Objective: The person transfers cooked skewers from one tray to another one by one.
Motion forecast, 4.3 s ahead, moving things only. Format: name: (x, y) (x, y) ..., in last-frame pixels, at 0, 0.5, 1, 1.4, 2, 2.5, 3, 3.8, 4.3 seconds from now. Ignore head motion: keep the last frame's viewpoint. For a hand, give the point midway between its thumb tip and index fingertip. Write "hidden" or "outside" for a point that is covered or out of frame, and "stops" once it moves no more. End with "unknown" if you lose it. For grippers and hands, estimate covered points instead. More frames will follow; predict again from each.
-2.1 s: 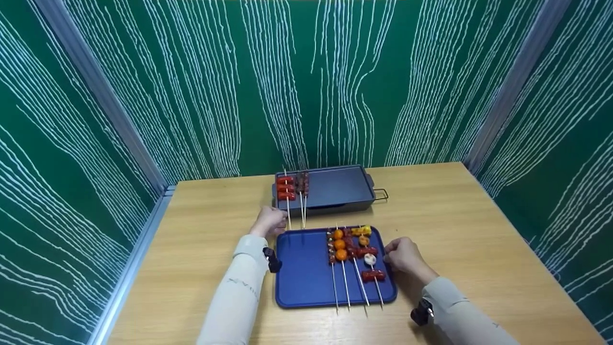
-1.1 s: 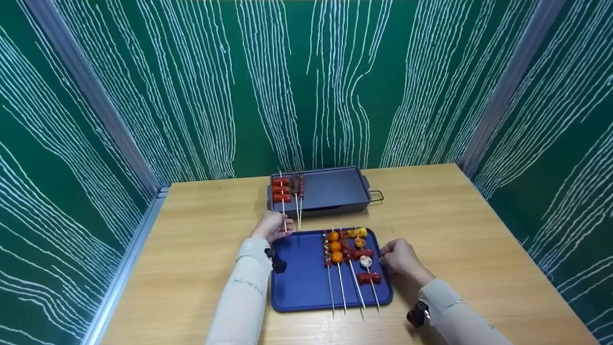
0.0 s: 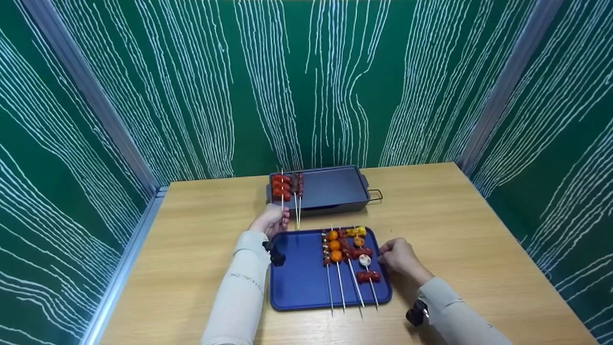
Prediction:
skewer with three red sausages: (283, 196) (284, 189) (281, 191) (282, 195) (288, 202) (302, 213) (316, 227) (318, 247) (314, 254)
left hand: (299, 210) (299, 206) (297, 212) (297, 218) (304, 226) (317, 238) (331, 252) (335, 272) (333, 280)

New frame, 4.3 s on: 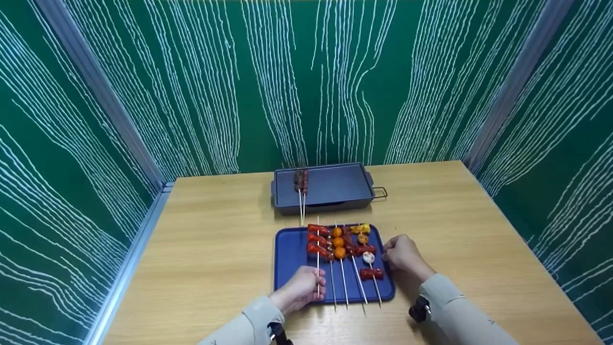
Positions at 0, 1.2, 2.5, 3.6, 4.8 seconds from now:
left hand: (337, 276) (331, 281) (330, 253) (316, 205) (310, 208)

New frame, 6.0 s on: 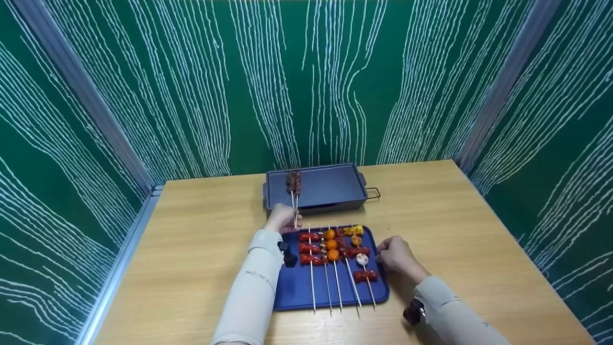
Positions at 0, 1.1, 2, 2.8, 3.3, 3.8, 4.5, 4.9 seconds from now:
dark brown meat skewer: (291, 189) (289, 189) (286, 185) (280, 182) (279, 182) (277, 185) (277, 194) (277, 202)
left hand: (310, 212) (304, 208) (301, 206) (298, 205) (298, 206) (299, 210) (297, 223) (296, 233)

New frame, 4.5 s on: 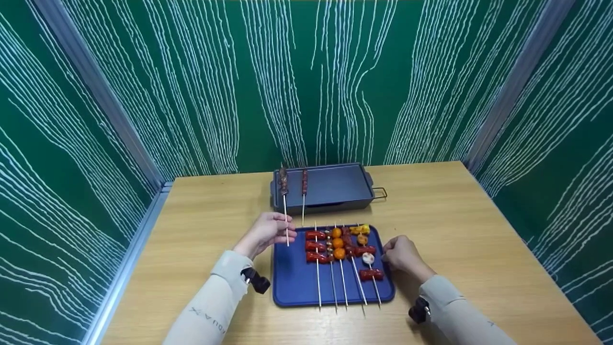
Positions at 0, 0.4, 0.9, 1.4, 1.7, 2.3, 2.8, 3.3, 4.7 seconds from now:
dark brown meat skewer: (284, 192) (285, 200) (286, 212) (290, 226) (291, 234) (296, 243) (300, 251) stops
left hand: (304, 221) (303, 231) (303, 245) (305, 260) (306, 267) (312, 277) (317, 284) (314, 283) (315, 248)

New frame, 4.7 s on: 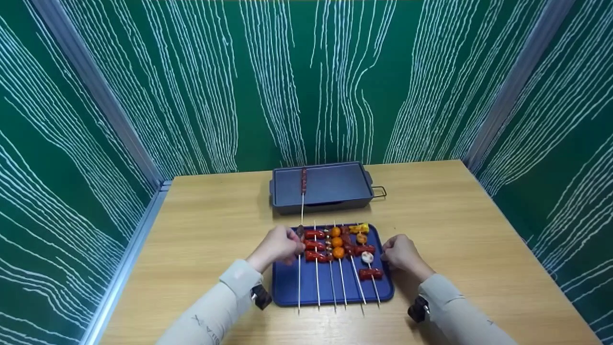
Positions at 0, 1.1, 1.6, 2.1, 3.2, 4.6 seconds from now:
left hand: (314, 247) (317, 208) (314, 203) (315, 208) (317, 210) (321, 208)

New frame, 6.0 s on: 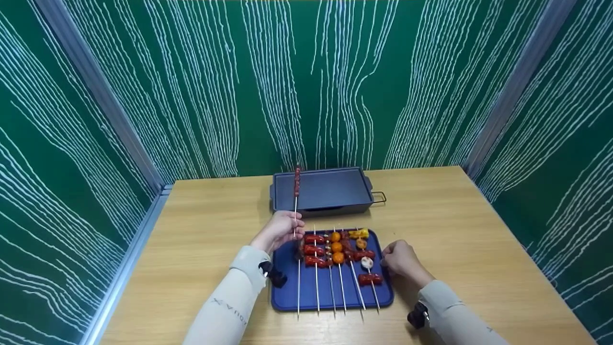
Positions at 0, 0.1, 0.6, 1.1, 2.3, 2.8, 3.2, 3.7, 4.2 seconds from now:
thin red meat skewer: (296, 194) (296, 194) (294, 199) (290, 206) (284, 231) (281, 242) (280, 250) (281, 258) (286, 263)
left hand: (312, 222) (312, 223) (310, 229) (307, 237) (301, 261) (299, 272) (295, 283) (295, 291) (301, 297)

